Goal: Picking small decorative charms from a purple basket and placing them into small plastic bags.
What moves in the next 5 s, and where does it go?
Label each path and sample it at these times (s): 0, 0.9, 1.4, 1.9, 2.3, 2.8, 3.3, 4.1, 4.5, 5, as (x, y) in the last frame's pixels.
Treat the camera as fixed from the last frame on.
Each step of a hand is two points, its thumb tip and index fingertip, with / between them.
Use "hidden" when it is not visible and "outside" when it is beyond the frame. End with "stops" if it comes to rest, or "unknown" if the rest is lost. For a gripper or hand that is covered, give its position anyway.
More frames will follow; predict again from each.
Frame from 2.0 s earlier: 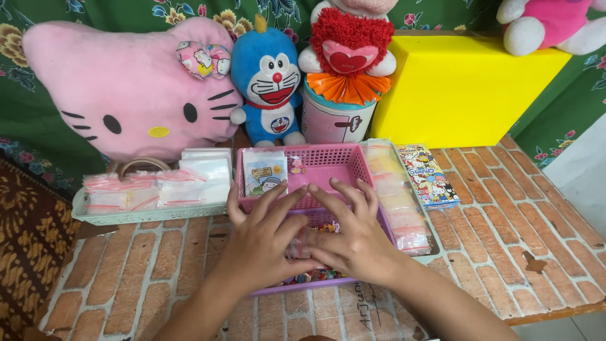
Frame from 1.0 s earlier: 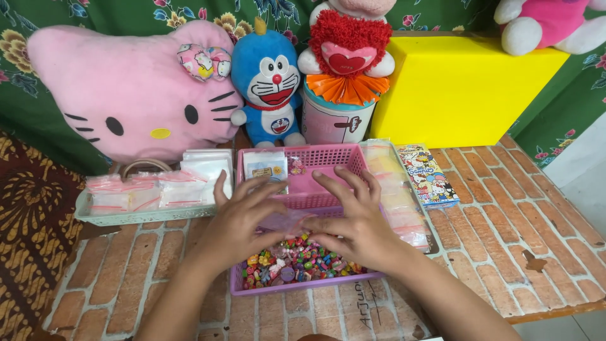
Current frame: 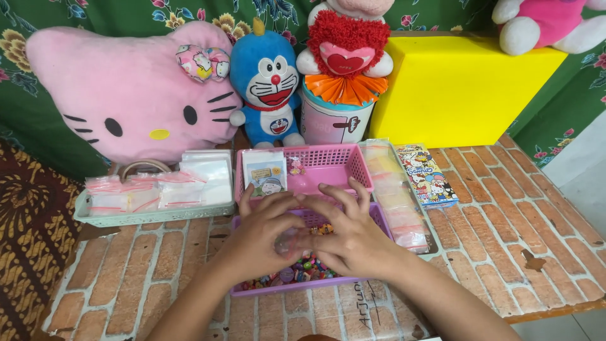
small clear zip bag: (288, 243) (297, 247) (294, 252) (297, 255) (304, 250) (283, 227) (286, 241) (286, 234) (271, 214) (272, 212)
left hand: (305, 255)/(303, 239) (303, 252)/(306, 231) (308, 257)/(312, 227) (316, 265)/(326, 216) (306, 255)/(320, 218) (265, 234)/(273, 198) (300, 271)/(308, 218) (305, 251)/(306, 220) (291, 229)/(286, 201) (292, 224)/(288, 195)
right hand: (310, 241)/(296, 242) (298, 246)/(300, 244) (295, 251)/(298, 251) (296, 249)/(302, 254) (300, 245)/(308, 253) (316, 226)/(325, 227) (302, 244)/(308, 244) (312, 238)/(301, 231) (328, 221)/(323, 208) (332, 225)/(323, 226)

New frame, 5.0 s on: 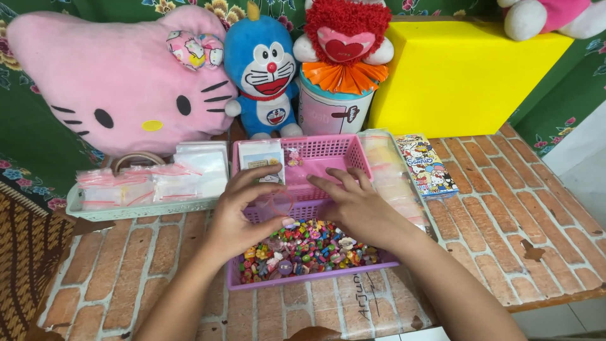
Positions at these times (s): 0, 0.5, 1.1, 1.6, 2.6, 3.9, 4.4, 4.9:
small clear zip bag: (270, 207) (275, 208) (280, 213) (281, 214) (284, 218) (294, 228) (284, 220) (284, 221)
pink flower charm: hidden hidden hidden hidden (310, 217) (309, 225) (298, 215) (288, 216)
left hand: (290, 219)/(286, 190) (294, 225)/(291, 193) (294, 226)/(292, 196) (293, 228)/(296, 198) (298, 233)/(299, 201) (306, 238)/(306, 210) (299, 232)/(296, 202) (298, 232)/(296, 203)
right hand: (331, 218)/(322, 220) (327, 227)/(324, 230) (321, 236)/(311, 238) (316, 231)/(307, 233) (310, 220)/(312, 211) (306, 216)/(315, 185) (320, 217)/(315, 219) (317, 216)/(303, 218)

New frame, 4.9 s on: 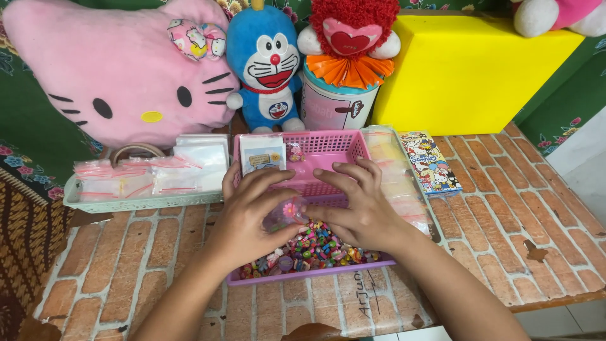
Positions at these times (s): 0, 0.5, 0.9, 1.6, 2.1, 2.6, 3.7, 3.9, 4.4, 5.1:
small clear zip bag: (285, 215) (257, 197) (265, 203) (274, 204) (286, 220) (284, 214) (269, 204) (271, 203) (270, 204) (279, 208)
pink flower charm: (289, 210) (244, 207) (253, 210) (258, 212) (272, 226) (273, 225) (261, 214) (262, 213) (263, 213) (267, 217)
left hand: (299, 227)/(298, 197) (277, 211)/(270, 177) (286, 216)/(281, 182) (291, 218)/(289, 186) (304, 236)/(301, 204) (298, 231)/(298, 200) (284, 219)/(283, 189) (284, 219)/(284, 188) (283, 219)/(283, 189) (290, 223)/(289, 194)
right hand: (319, 210)/(304, 213) (318, 216)/(310, 220) (317, 225)/(310, 221) (312, 212)/(319, 208) (315, 212)/(315, 210) (312, 217)/(306, 214) (326, 225)/(318, 229) (328, 232)/(320, 232) (328, 234)/(326, 232) (316, 209)/(321, 206)

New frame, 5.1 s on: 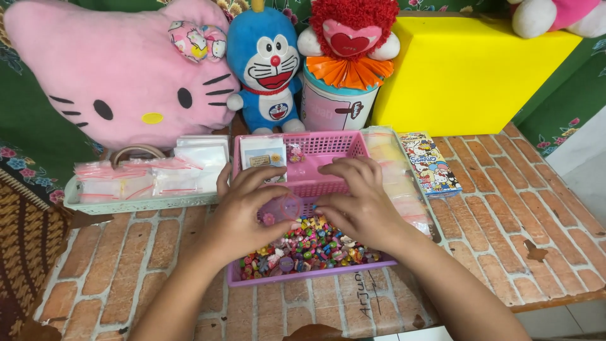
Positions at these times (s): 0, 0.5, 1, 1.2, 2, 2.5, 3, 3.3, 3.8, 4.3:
small clear zip bag: (280, 209) (289, 223) (285, 218) (275, 204) (272, 201) (255, 220) (244, 217) (246, 217) (252, 219) (253, 207)
pink flower charm: (268, 219) (279, 229) (277, 226) (275, 228) (264, 236) (255, 242) (243, 241) (244, 240) (249, 243) (251, 228)
small blue charm: (313, 207) (307, 223) (297, 219) (288, 209) hidden hidden (249, 234) (250, 234) (255, 236) (259, 220)
left hand: (291, 225)/(290, 196) (305, 237)/(302, 207) (299, 232)/(299, 203) (291, 223)/(290, 194) (288, 218)/(285, 187) (238, 204)/(275, 191) (222, 204)/(269, 191) (225, 207)/(272, 192) (239, 211)/(282, 195) (247, 206)/(274, 181)
right hand: (317, 211)/(322, 207) (310, 224)/(310, 221) (331, 213)/(308, 216) (341, 200)/(320, 199) (325, 227)/(311, 222) (323, 226)/(315, 221) (323, 226)/(321, 217) (322, 223)/(324, 214) (326, 219)/(318, 213) (329, 216)/(320, 214)

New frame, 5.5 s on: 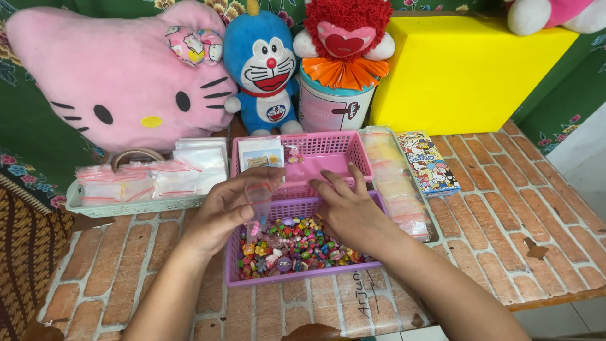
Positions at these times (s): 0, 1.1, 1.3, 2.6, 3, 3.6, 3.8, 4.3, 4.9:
small clear zip bag: (258, 208) (288, 221) (289, 225) (271, 194) (271, 193) (279, 197) (281, 202) (292, 216) (293, 219)
orange figure charm: hidden (303, 219) (300, 224) hidden hidden hidden hidden hidden (292, 233)
light blue bead charm: hidden hidden hidden hidden hidden hidden (317, 196) (299, 218) (297, 219)
left hand: (253, 209)/(275, 184) (303, 233)/(301, 203) (304, 236)/(302, 205) (287, 206)/(279, 180) (286, 206)/(278, 179) (289, 210)/(283, 182) (292, 215)/(287, 188) (305, 230)/(300, 203) (302, 244)/(300, 224)
right hand: (325, 221)/(324, 210) (309, 220)/(304, 213) (306, 223)/(298, 220) (326, 234)/(319, 235) (328, 233)/(323, 232) (322, 223)/(321, 221) (322, 200)/(325, 197) (319, 210)/(307, 209) (319, 221)/(317, 225)

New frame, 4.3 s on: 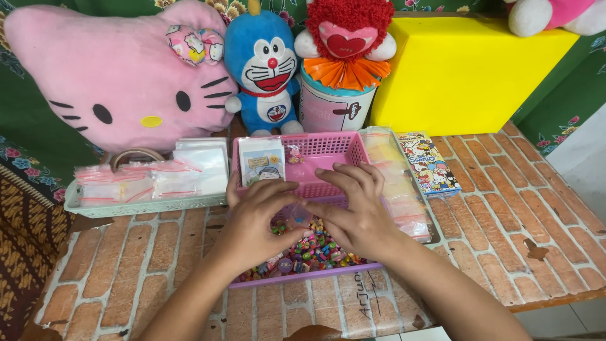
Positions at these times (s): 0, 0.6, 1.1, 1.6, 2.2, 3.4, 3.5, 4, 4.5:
small clear zip bag: (292, 217) (293, 220) (302, 211) (309, 224) (307, 208) (301, 211) (300, 211) (293, 209) (300, 213)
orange figure charm: hidden (292, 234) (303, 221) (311, 241) hidden (306, 224) stops
light blue bead charm: (298, 219) (297, 219) (295, 220) (305, 233) (297, 217) (297, 222) hidden hidden hidden
left hand: (304, 230)/(299, 203) (302, 245)/(299, 225) (305, 234)/(296, 225) (315, 246)/(311, 232) (307, 230)/(309, 215) (307, 237)/(310, 210) (305, 237)/(309, 210) (300, 224)/(308, 206) (301, 226)/(296, 218)
right hand: (319, 211)/(306, 210) (318, 221)/(317, 225) (314, 227)/(312, 203) (315, 226)/(311, 228) (310, 224)/(321, 215) (307, 227)/(313, 220) (308, 225)/(315, 219) (306, 225)/(308, 211) (304, 229)/(312, 220)

